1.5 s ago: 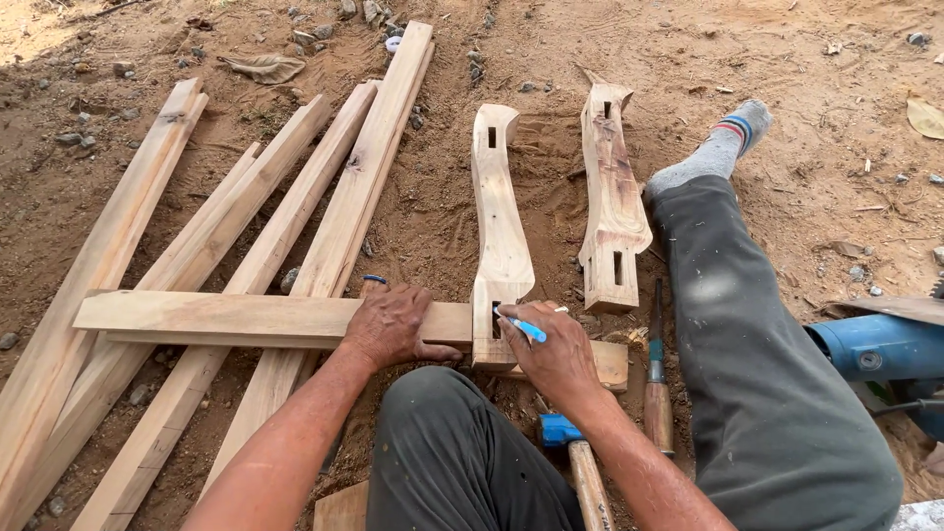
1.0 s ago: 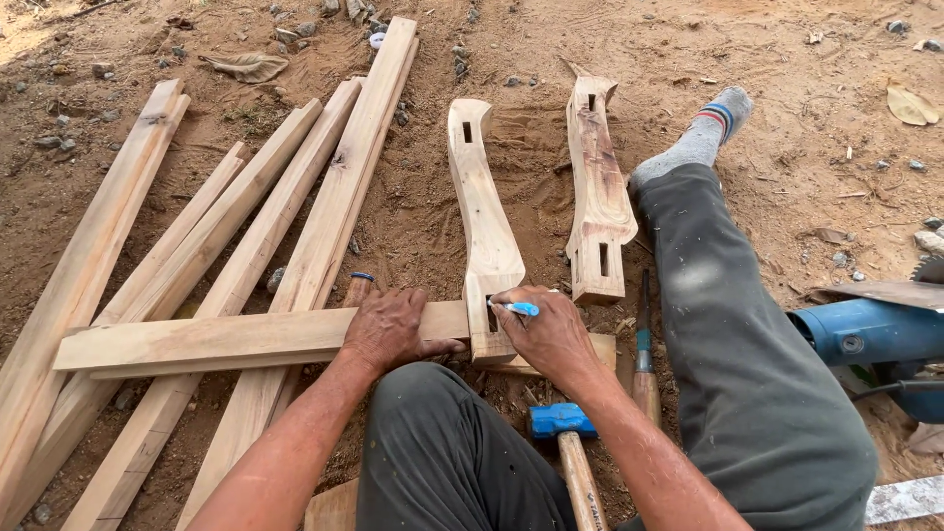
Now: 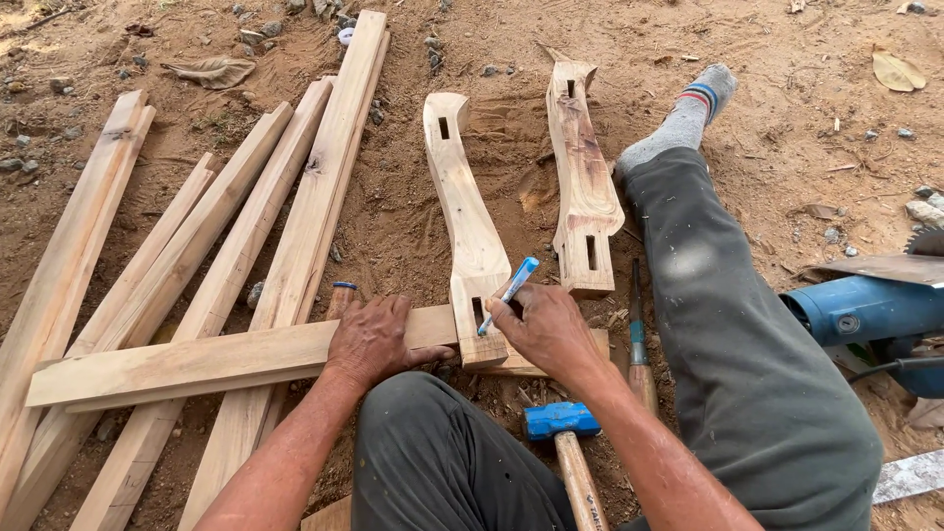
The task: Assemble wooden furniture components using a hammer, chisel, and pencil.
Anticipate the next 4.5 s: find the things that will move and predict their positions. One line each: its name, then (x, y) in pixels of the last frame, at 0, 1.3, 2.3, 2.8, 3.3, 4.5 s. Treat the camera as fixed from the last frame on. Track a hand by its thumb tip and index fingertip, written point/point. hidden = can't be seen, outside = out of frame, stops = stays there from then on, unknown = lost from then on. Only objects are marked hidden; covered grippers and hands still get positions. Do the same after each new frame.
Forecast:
blue pen: (509, 294) (511, 287) (517, 335) stops
left hand: (449, 360)/(406, 310) (453, 360)/(406, 311) (419, 360)/(387, 297) (387, 365)/(344, 296) (387, 366)/(348, 300) (380, 361)/(350, 292)
right hand: (492, 299)/(509, 312) (491, 299)/(502, 314) (465, 365)/(514, 308) (463, 363)/(513, 317) (456, 364)/(511, 311) (470, 348)/(515, 318)

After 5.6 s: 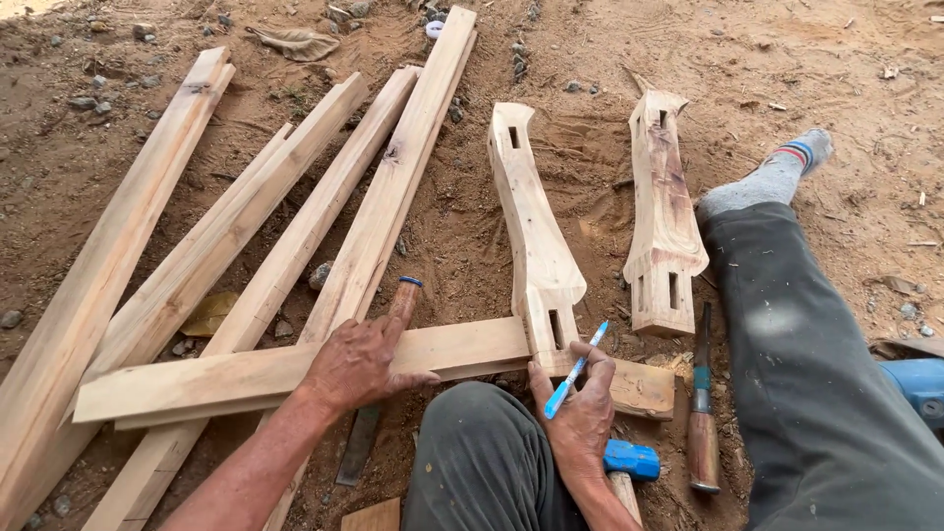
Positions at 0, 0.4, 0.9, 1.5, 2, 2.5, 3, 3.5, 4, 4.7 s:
wooden rail with tenon: (307, 373) (261, 330) (393, 209) (672, 99) (769, 67) (769, 46) (789, 52) (785, 70) (194, 367) (245, 449)
blue pen: (575, 370) (585, 365) outside hidden hidden hidden hidden hidden hidden hidden
blue-headed hammer: (624, 494) (624, 494) (624, 494) (624, 494) (616, 470) (752, 300) (709, 249) (644, 313) (743, 352) (915, 467)
pale carved wooden leg: (537, 240) (539, 226) (578, 238) (606, 264) (628, 250) (576, 253) stops
left hand: (429, 378)/(394, 308) (438, 368)/(399, 303) (535, 335)/(492, 269) (697, 189)/(670, 184) (813, 122)/(696, 32) (836, 111)/(739, 74) (898, 97)/(785, 32) outside outside outside/(80, 332)
right hand: (531, 365)/(580, 347) (546, 361)/(592, 345) outside outside (604, 501)/(606, 472) (707, 334)/(765, 268) (675, 294)/(716, 226) (632, 345)/(654, 284) (713, 362)/(737, 314) (903, 459)/(860, 410)

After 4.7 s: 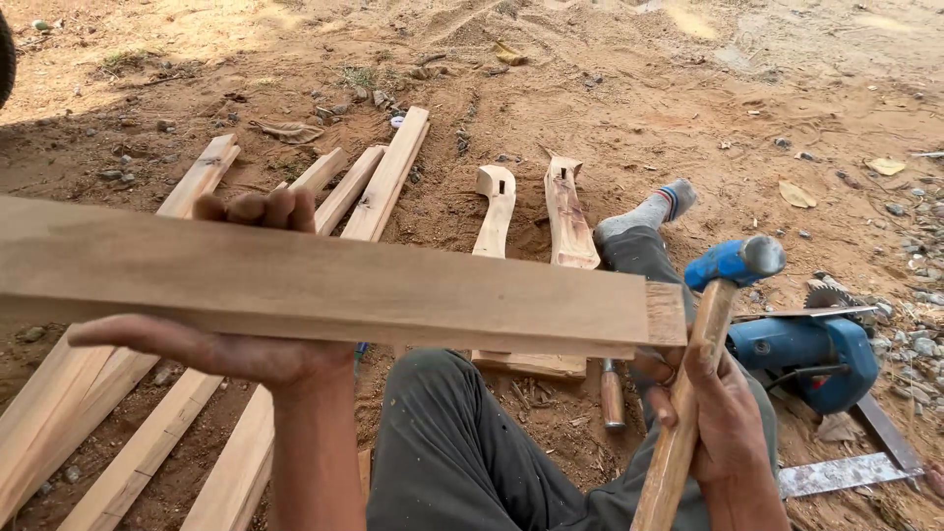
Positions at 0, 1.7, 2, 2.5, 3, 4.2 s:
wooden rail with tenon: (295, 288) (361, 477) (369, 466) (374, 472) (384, 459) (386, 481)
blue-headed hammer: (704, 354) (557, 336) (576, 333) (574, 334) (564, 372) (568, 368)
short flat wooden block: (529, 361) (529, 361) (529, 361) (529, 361) (536, 385) (519, 384)
left hand: (87, 355)/(226, 222) outside outside/(295, 482) outside/(292, 514) outside/(281, 503) outside
right hand: (697, 351)/(682, 335) (534, 353)/(544, 332) (551, 351)/(558, 331) (559, 357)/(568, 330) (558, 390)/(567, 368) (551, 390)/(567, 373)

